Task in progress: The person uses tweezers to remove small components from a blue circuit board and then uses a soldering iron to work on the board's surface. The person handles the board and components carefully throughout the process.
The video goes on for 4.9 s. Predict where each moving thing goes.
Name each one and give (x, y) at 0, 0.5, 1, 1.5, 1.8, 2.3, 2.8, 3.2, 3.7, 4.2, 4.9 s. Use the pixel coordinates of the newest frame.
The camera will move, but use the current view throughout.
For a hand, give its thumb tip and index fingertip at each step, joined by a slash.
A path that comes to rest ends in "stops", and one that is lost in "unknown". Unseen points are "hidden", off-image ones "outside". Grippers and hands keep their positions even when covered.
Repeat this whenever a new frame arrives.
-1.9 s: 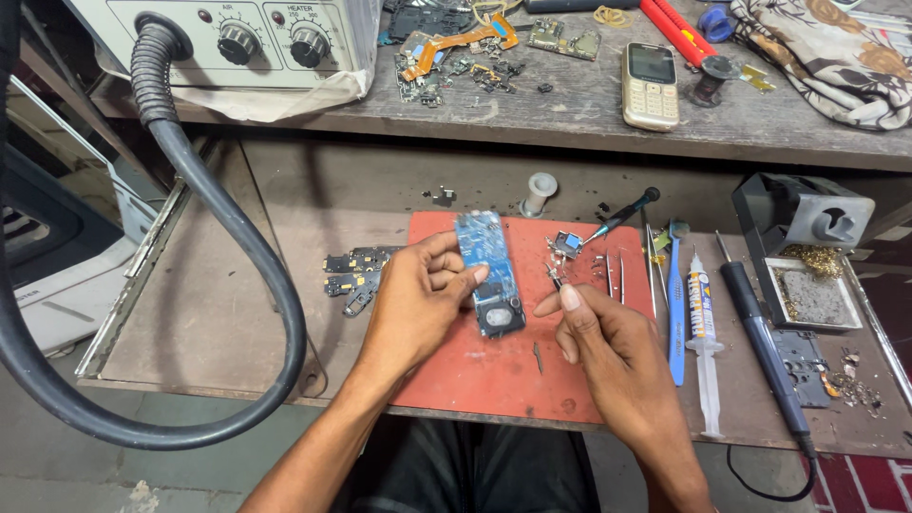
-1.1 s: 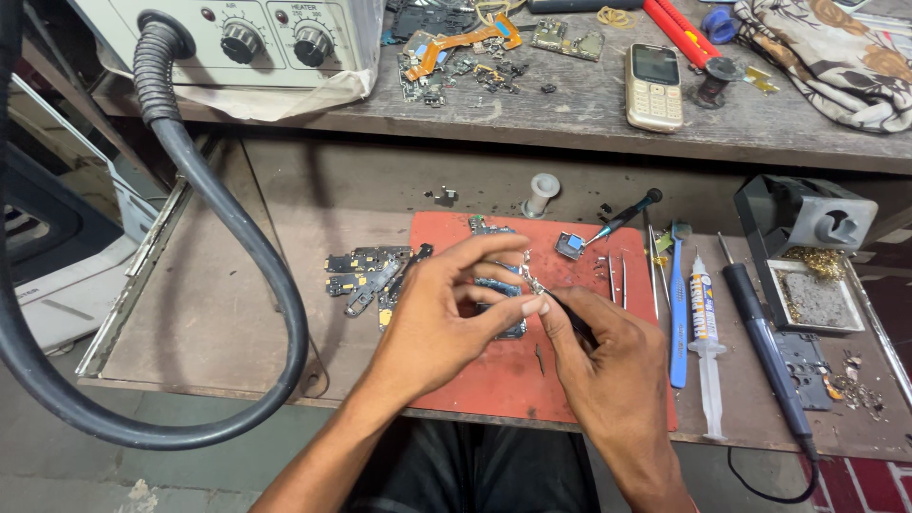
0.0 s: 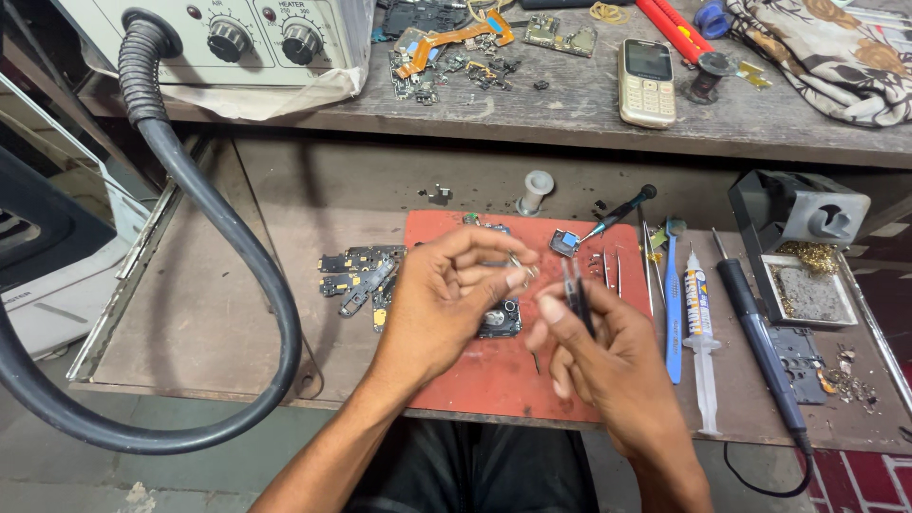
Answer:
blue circuit board: (494, 296) (494, 296) (494, 296) (494, 296) (494, 296) (494, 296) (494, 296) (494, 296) (491, 282) (495, 280) (509, 257)
black tweezers: (577, 299) (603, 302) (605, 314) (639, 290) (629, 299) (608, 297) (570, 300) (568, 303) (552, 294) (529, 288) (582, 295)
small silver metal shield piece: (523, 269) (551, 297) (547, 297) (556, 280) (554, 282) (538, 275) (473, 232) (437, 221) (391, 207) stops
left hand: (514, 274)/(522, 249) (541, 297)/(553, 277) (541, 286)/(538, 287) (548, 293)/(548, 272) (548, 294)/(546, 275) (535, 283)/(540, 261) (456, 234)/(473, 222) (396, 223)/(415, 185) (455, 263)/(466, 207) (453, 266)/(460, 207) (492, 235)/(508, 234)
right hand: (555, 310)/(543, 304) (556, 310)/(561, 296) (562, 318)/(572, 306) (568, 301)/(578, 293) (563, 305)/(572, 299) (549, 295)/(557, 276) (528, 305)/(537, 278) (526, 308)/(531, 283) (495, 322)/(554, 302) (481, 333)/(533, 301) (517, 318)/(553, 275)

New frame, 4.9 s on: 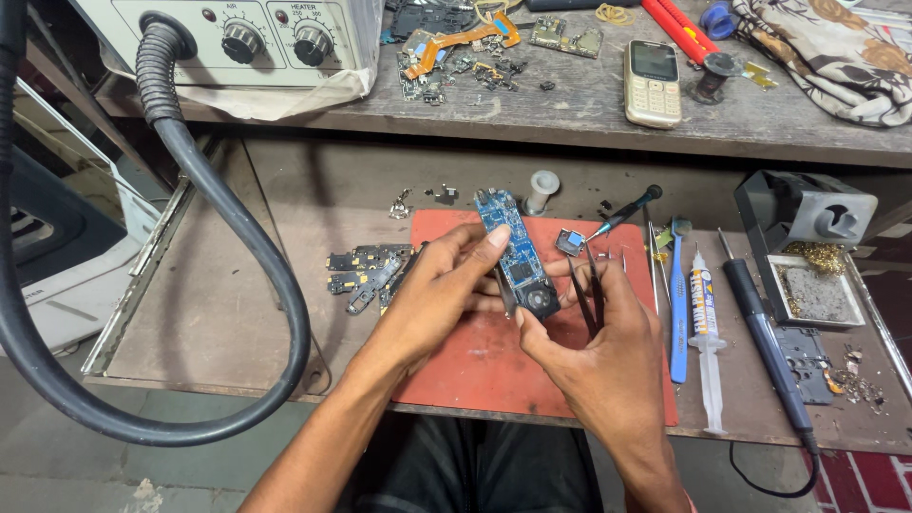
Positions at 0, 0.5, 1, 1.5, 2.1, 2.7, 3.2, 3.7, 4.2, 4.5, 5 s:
blue circuit board: (516, 254) (509, 248) (506, 256) (493, 246) (505, 247) (546, 324) (526, 301) (522, 307) stops
black tweezers: (589, 294) (580, 309) (589, 301) (570, 288) (599, 293) (630, 274) (602, 279) (580, 299) (573, 291) (572, 292) (556, 311)
left hand: (499, 233)/(515, 233) (505, 252)/(522, 244) (509, 260)/(520, 234) (494, 252)/(494, 237) (507, 256)/(504, 217) (542, 313)/(546, 251) (520, 292)/(509, 220) (512, 297)/(497, 228) (513, 297)/(498, 229) (512, 300)/(495, 229) (510, 306)/(498, 228)
right hand: (523, 315)/(559, 274) (532, 313)/(583, 292) (542, 296)/(582, 280) (565, 289)/(555, 292) (548, 291)/(553, 273) (570, 268)/(572, 256) (584, 274)/(582, 252) (557, 293)/(571, 275) (565, 297)/(577, 283) (564, 305)/(572, 290) (551, 326)/(568, 309)

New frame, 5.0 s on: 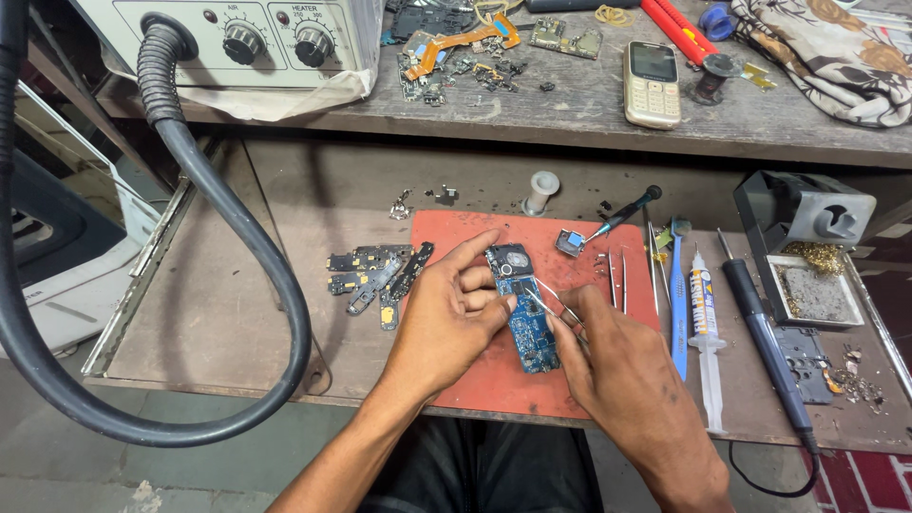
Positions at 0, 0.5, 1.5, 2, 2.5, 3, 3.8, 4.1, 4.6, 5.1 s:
black tweezers: (557, 311) (539, 300) (534, 300) (540, 303) (542, 298) (560, 306) (537, 294) stops
right hand: (552, 325)/(569, 309) (547, 323)/(551, 307) (546, 320)/(548, 308) (542, 312)/(560, 319) (541, 306)/(548, 316) (546, 304)/(559, 312) (546, 326)/(556, 320) (547, 321)/(558, 318) (543, 314)/(561, 317) (547, 305)/(556, 315)

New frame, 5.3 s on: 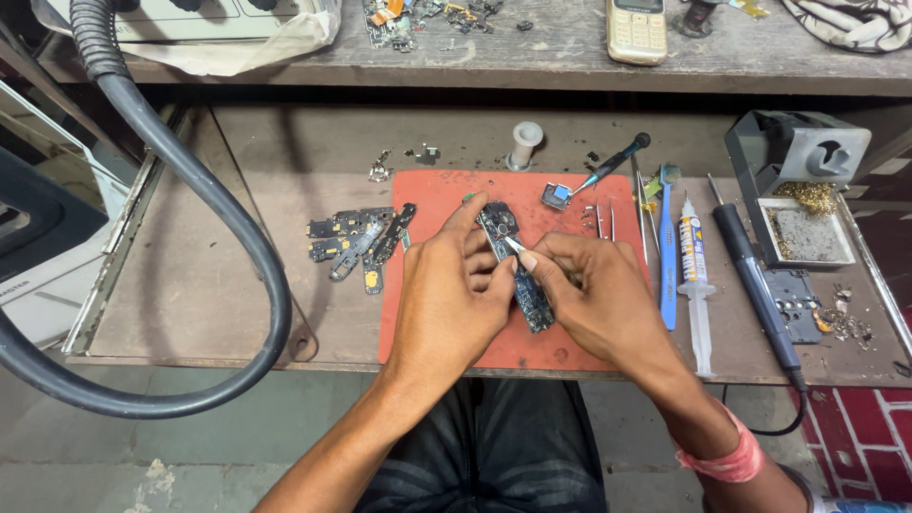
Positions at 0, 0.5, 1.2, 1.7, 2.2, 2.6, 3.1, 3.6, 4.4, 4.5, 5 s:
blue circuit board: (519, 266) (519, 259) (510, 252) (504, 255) (506, 249) (511, 249) (512, 255) (508, 254) (505, 262) stops
black tweezers: (522, 251) (537, 248) (581, 274) (576, 257) (568, 252) (558, 258) (553, 259) (533, 243) (522, 240) (524, 240) (527, 248)
left hand: (511, 257)/(483, 188) (508, 256)/(484, 182) (486, 241)/(472, 178) (481, 244)/(481, 179) (489, 243)/(474, 164) (501, 253)/(482, 167) (505, 257)/(479, 180) (504, 253)/(481, 185) (495, 258)/(475, 190) (496, 259)/(478, 189) (487, 259)/(477, 194)
right hand: (526, 258)/(528, 278) (536, 245)/(548, 284) (573, 236)/(557, 282) (558, 261)/(568, 250) (552, 252)/(571, 260) (544, 253)/(566, 265) (538, 256)/(557, 261) (535, 251)/(549, 256) (534, 261)/(536, 245) (534, 259)/(538, 250) (530, 255)/(533, 285)

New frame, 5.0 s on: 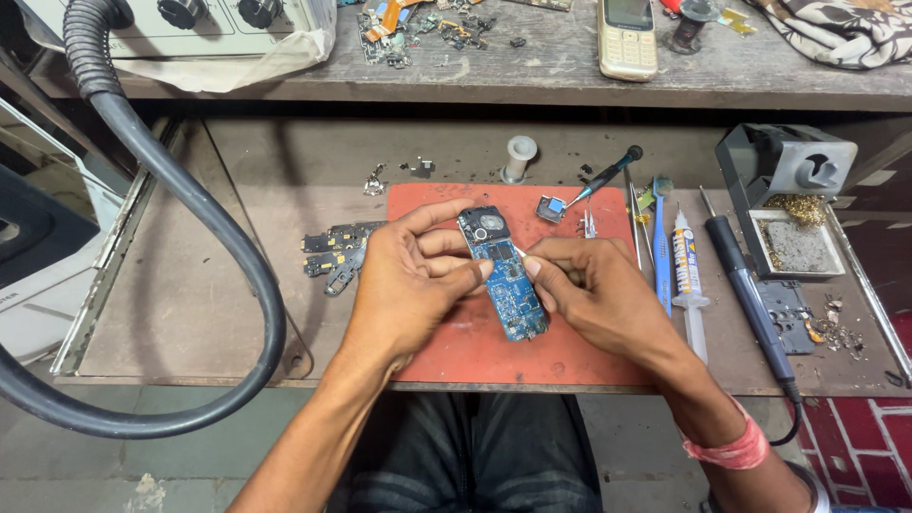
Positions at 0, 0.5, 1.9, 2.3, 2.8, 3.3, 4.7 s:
blue circuit board: (503, 272) (506, 274) (503, 266) (504, 275) (497, 275) (495, 270) (480, 284)
black tweezers: (524, 256) (553, 277) (527, 248) (531, 256) (529, 257) (533, 257) (534, 267)
left hand: (486, 268)/(475, 203) (482, 263)/(485, 197) (488, 271)/(481, 193) (479, 266)/(483, 196) (476, 269)/(474, 197) (476, 271)/(472, 194) (463, 257)/(478, 197)
right hand: (528, 263)/(530, 293) (544, 258)/(544, 288) (533, 255)/(528, 254) (533, 264)/(514, 281) (530, 269)/(516, 261) (531, 265)/(525, 253) (529, 282)/(527, 260)

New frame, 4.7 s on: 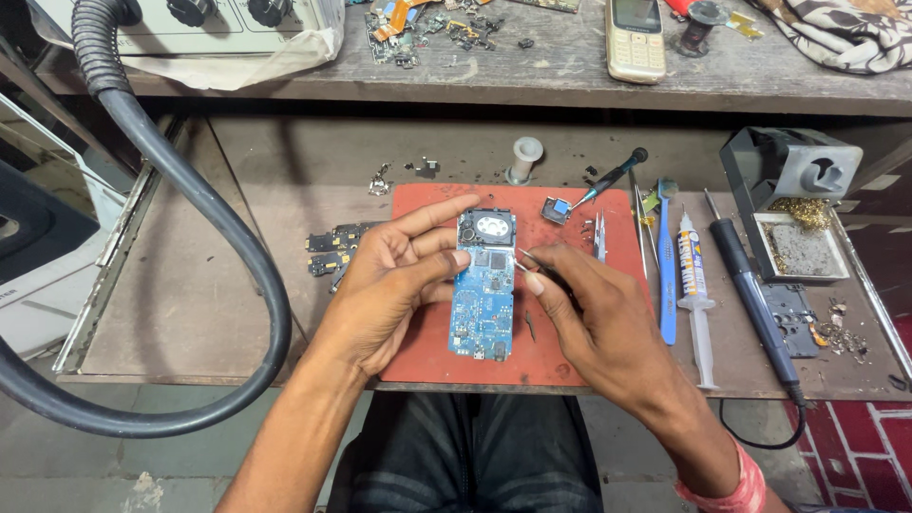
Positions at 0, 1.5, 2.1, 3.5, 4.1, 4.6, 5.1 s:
left hand: (466, 257)/(482, 197) (468, 258)/(490, 209) (470, 259)/(483, 193) (472, 263)/(494, 217) (478, 269)/(498, 222) (472, 271)/(493, 224) (485, 265)/(486, 214)
right hand: (533, 282)/(531, 260) (544, 275)/(535, 262) (538, 280)/(532, 263) (537, 278)/(531, 265) (546, 275)/(545, 262) (531, 274)/(524, 301) (523, 277)/(513, 268)

